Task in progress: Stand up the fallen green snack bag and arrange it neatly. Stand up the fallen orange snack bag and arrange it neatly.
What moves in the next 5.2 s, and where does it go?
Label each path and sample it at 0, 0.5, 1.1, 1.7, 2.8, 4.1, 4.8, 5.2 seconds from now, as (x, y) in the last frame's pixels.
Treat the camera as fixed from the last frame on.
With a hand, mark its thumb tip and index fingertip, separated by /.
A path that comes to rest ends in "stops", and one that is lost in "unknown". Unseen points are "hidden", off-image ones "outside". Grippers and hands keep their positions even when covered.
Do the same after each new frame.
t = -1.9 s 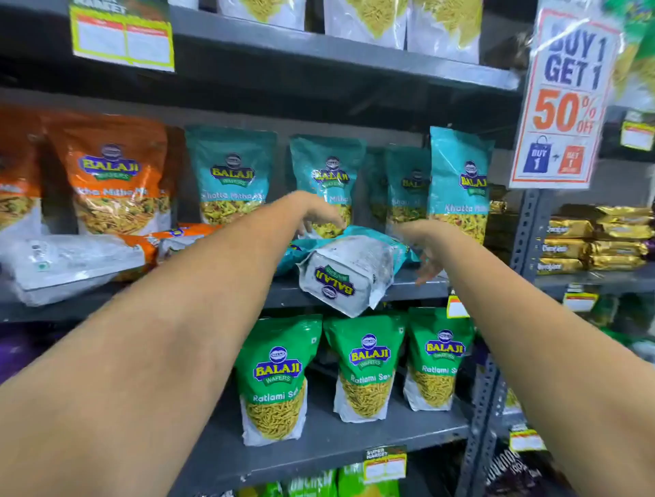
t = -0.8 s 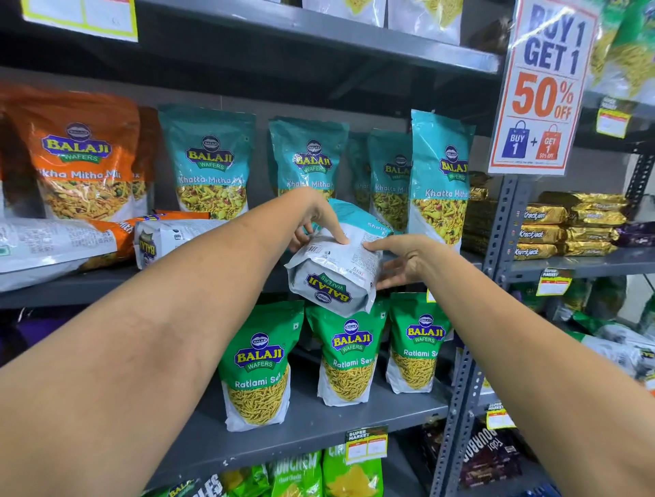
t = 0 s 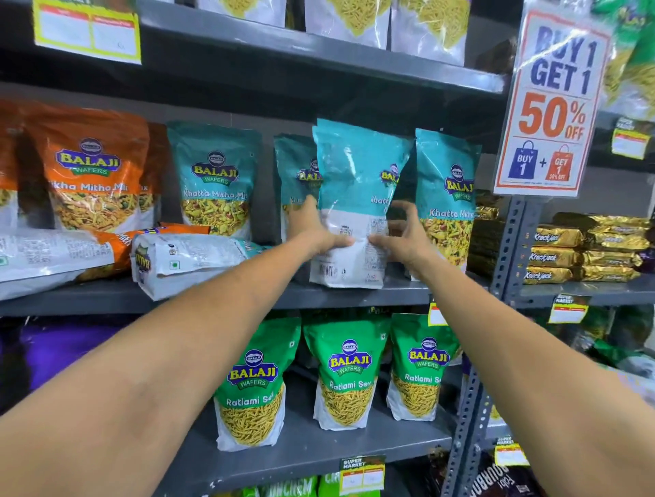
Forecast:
teal Balaji snack bag: (194, 261) (194, 261) (194, 261) (194, 261) (186, 257) (233, 197) (245, 196) (249, 194)
left hand: (358, 234)/(318, 207) (337, 242)/(340, 232) (334, 259)/(326, 233) (226, 226)/(220, 227) (220, 235)/(193, 239) (238, 251)/(216, 224) (194, 243)/(208, 227) (56, 234)/(51, 227)
right hand: (369, 238)/(390, 207) (393, 224)/(381, 226) (376, 236)/(385, 229) (310, 236)/(336, 242) (238, 239)/(259, 226) (273, 228)/(269, 235) (254, 223)/(286, 225) (101, 235)/(141, 245)

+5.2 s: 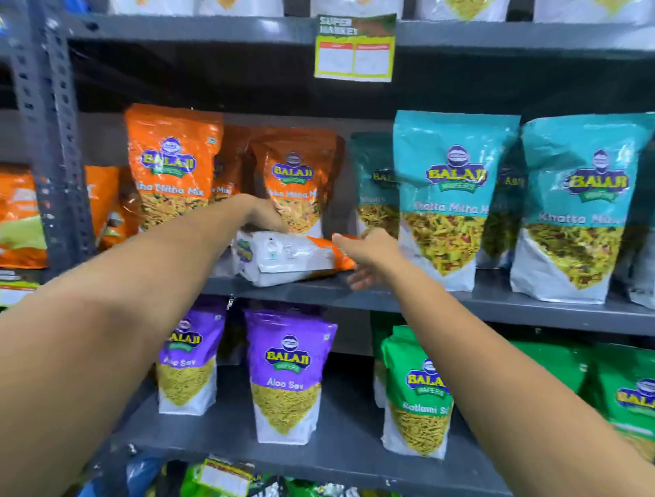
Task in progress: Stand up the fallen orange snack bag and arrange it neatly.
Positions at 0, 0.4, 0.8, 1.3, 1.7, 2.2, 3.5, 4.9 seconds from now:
orange Balaji snack bag: (292, 257) (295, 260) (290, 197) (279, 195) (290, 196) (290, 192) (283, 192) (281, 191)
left hand: (287, 235)/(278, 229) (292, 250)/(280, 248) (274, 219)/(268, 196) (262, 223)/(232, 207) (276, 243)/(272, 228) (250, 198)/(244, 189) (287, 236)/(255, 217) (234, 198)/(233, 211)
right hand: (332, 237)/(352, 247) (302, 242)/(308, 251) (286, 217)/(302, 191) (299, 215)/(320, 216) (289, 238)/(316, 229) (328, 199)/(329, 203) (333, 154)/(329, 162) (324, 212)/(319, 228)

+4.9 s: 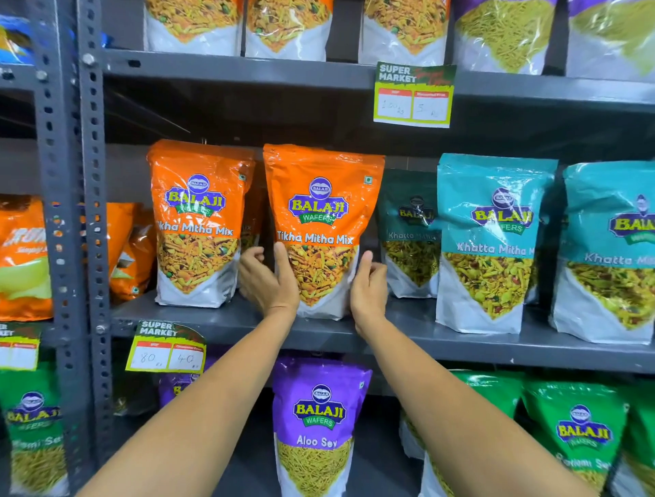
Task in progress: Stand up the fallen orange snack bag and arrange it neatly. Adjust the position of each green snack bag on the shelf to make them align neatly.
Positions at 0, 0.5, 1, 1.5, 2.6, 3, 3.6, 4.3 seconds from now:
teal Balaji snack bag: (489, 243) (489, 243) (451, 241) stops
left hand: (277, 241)/(268, 253) (415, 272)/(406, 285) (415, 257)/(408, 258) (403, 218)/(398, 218) (402, 274)/(402, 278) (398, 277)/(402, 280) stops
right hand: (368, 253)/(359, 269) (513, 277)/(514, 279) (481, 274)/(470, 278) (495, 222)/(494, 223) (478, 282)/(479, 286) (479, 272)/(483, 266) (486, 258)/(495, 258) (477, 275)/(484, 271)

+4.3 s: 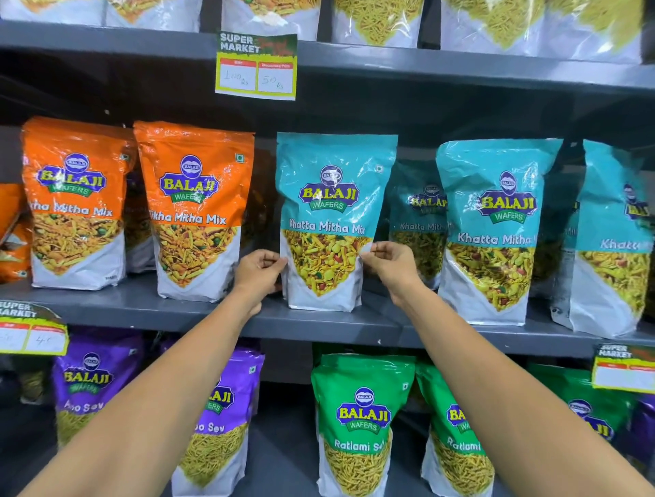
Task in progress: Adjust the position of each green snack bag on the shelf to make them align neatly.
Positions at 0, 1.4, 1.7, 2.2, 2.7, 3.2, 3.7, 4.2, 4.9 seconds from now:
teal Balaji snack bag: (493, 233) (493, 233) (486, 232) (459, 230) (458, 231) (461, 230) (463, 230) (456, 229) (455, 229)
left hand: (285, 258)/(284, 261) (375, 256)/(377, 284) (454, 256)/(433, 252) (414, 239)/(419, 244) (417, 249)/(422, 250) (418, 224)/(422, 224) (432, 233)/(420, 236) (430, 238)/(414, 238) (609, 278)/(562, 261)
right hand: (362, 256)/(365, 252) (546, 268)/(556, 265) (522, 268)/(524, 260) (502, 239)/(493, 242) (499, 237)/(495, 240) (504, 226)/(501, 227) (512, 237)/(478, 246) (504, 245)/(477, 253) (637, 265)/(643, 264)

